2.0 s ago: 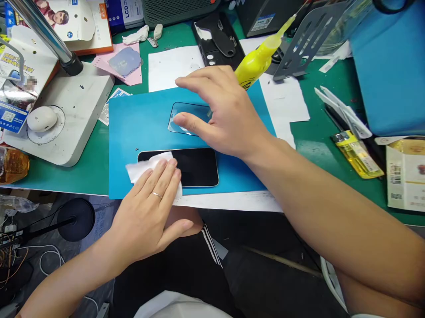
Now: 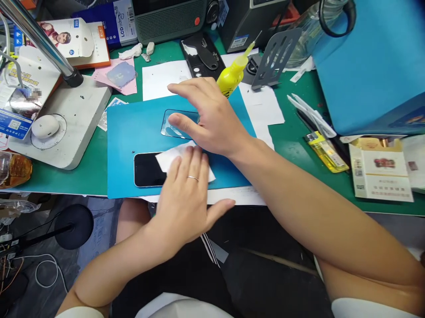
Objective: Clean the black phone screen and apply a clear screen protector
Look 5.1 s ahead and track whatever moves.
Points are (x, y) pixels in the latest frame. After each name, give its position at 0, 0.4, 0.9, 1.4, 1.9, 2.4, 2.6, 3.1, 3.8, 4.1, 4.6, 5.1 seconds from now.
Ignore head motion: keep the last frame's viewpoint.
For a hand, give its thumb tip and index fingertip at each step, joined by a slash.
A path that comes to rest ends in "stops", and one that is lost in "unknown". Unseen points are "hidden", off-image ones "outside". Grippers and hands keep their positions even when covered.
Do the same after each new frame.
white cleaning cloth: (183, 159) (166, 157) (138, 174) (137, 177) (148, 172) (166, 167) (172, 167) (185, 162) (177, 163) (178, 164) (172, 170) (170, 169)
left hand: (234, 202)/(203, 155) (215, 195)/(189, 154) (171, 212)/(152, 171) (175, 211)/(155, 171) (187, 213)/(166, 171) (204, 215)/(187, 170) (208, 214)/(198, 166) (189, 183)/(196, 164) (175, 184)/(190, 165) (174, 189)/(191, 167) (166, 198)/(184, 178) (164, 195)/(183, 176)
right hand: (169, 121)/(158, 95) (168, 123)/(159, 96) (169, 123)/(158, 94) (168, 120)/(157, 96) (166, 116)/(159, 91) (170, 113)/(159, 90) (170, 115)/(161, 88) (169, 112)/(159, 85) (168, 110)/(158, 86) (170, 109)/(160, 83) (179, 103)/(161, 86) (179, 107)/(158, 88)

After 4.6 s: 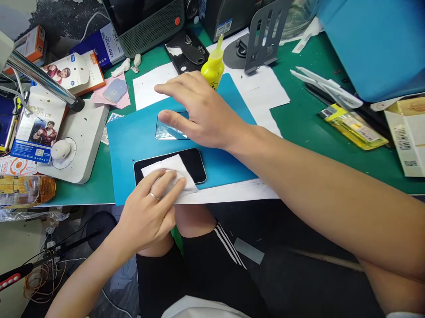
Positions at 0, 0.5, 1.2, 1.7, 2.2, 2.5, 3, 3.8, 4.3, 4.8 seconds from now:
white cleaning cloth: (169, 174) (167, 173) (167, 173) (163, 175) (164, 174) (165, 173) (167, 172) (190, 167) (149, 173) (192, 160)
left hand: (167, 202)/(182, 180) (166, 199)/(181, 178) (164, 202)/(179, 182) (162, 201)/(180, 181) (163, 200)/(181, 181) (163, 203)/(182, 182) (168, 204)/(184, 180) (201, 196)/(202, 165) (161, 203)/(160, 175) (220, 193)/(204, 158)
right hand: (155, 115)/(143, 100) (154, 119)/(141, 103) (152, 126)/(142, 112) (154, 122)/(142, 110) (154, 122)/(143, 107) (154, 123)/(142, 108) (154, 120)/(144, 106) (156, 120)/(145, 108) (156, 131)/(151, 110) (158, 130)/(153, 107)

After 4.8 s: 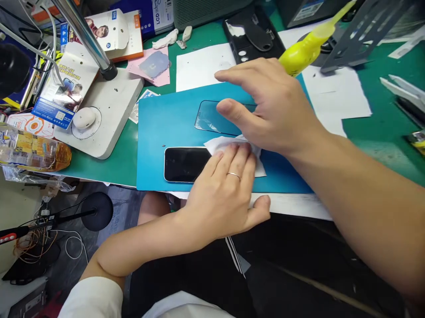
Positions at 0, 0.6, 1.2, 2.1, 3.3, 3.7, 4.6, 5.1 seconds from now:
white cleaning cloth: (235, 154) (180, 160) (183, 163) (211, 154) (175, 155) (213, 157) (167, 160) (208, 159)
left hand: (266, 196)/(250, 154) (195, 194)/(191, 161) (198, 195)/(196, 165) (235, 193)/(228, 158) (180, 186)/(184, 155) (217, 193)/(223, 163) (174, 195)/(175, 162) (234, 202)/(223, 167)
right hand: (214, 109)/(209, 81) (210, 116)/(205, 90) (207, 128)/(192, 120) (227, 172)/(222, 151) (222, 173)/(233, 159) (225, 170)/(232, 154) (220, 186)/(223, 139) (220, 193)/(223, 143)

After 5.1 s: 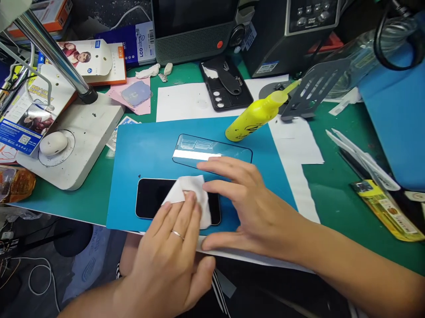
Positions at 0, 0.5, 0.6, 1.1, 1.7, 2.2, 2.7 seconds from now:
white cleaning cloth: (188, 198) (175, 198) (151, 181) (136, 150) stops
clear screen protector with black border: (212, 153) (212, 153) (212, 153) (208, 155) (204, 174) (186, 198) (197, 208)
left hand: (213, 256)/(203, 210) (157, 212)/(181, 210) (134, 188)/(156, 186) (172, 167)/(175, 131) (172, 198)/(182, 146) (154, 225)/(155, 178) (158, 224)/(161, 181)
right hand: (199, 244)/(201, 191) (225, 170)/(231, 146) (220, 172)/(232, 143) (218, 173)/(227, 149) (221, 194)/(237, 170) (206, 223)/(204, 183) (210, 218)/(197, 177)

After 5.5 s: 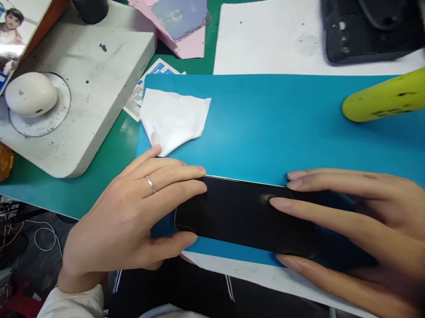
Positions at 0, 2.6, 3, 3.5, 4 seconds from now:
white cleaning cloth: (174, 119) (174, 119) (175, 124) (179, 192) (177, 192)
clear screen protector with black border: (246, 216) (272, 227) stops
left hand: (194, 227)/(204, 193) (158, 176)/(179, 146) (170, 146)/(169, 146) (177, 242)/(196, 193) (199, 257)/(195, 189)
right hand: (280, 232)/(268, 206) (415, 264)/(309, 168) outside/(316, 167) outside/(308, 168) outside/(307, 167)

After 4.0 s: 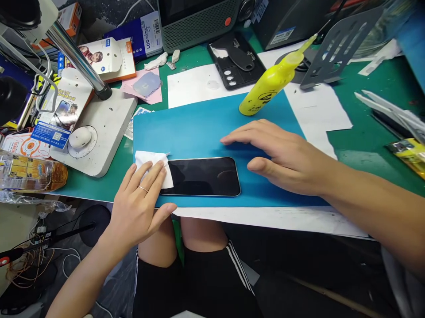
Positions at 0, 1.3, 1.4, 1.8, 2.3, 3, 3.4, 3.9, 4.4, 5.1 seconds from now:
white cleaning cloth: (153, 169) (155, 181) (158, 179) (171, 175) (220, 171) (176, 174) (179, 174) (187, 168) (193, 164) (195, 166)
left hand: (172, 204)/(166, 169) (181, 227)/(171, 188) (183, 222)/(175, 185) (201, 220)/(192, 180) (287, 234)/(244, 175) (206, 217)/(196, 178) (203, 208)/(200, 176) (207, 202)/(207, 170) (204, 197)/(210, 166) (199, 202)/(213, 171)
right hand: (249, 168)/(220, 147) (250, 170)/(213, 136) (250, 169)/(213, 136) (254, 169)/(210, 139) (262, 165)/(212, 134) (264, 161)/(212, 131) (264, 161)/(213, 133) (269, 161)/(212, 133) (278, 162)/(212, 133) (282, 158)/(213, 131)

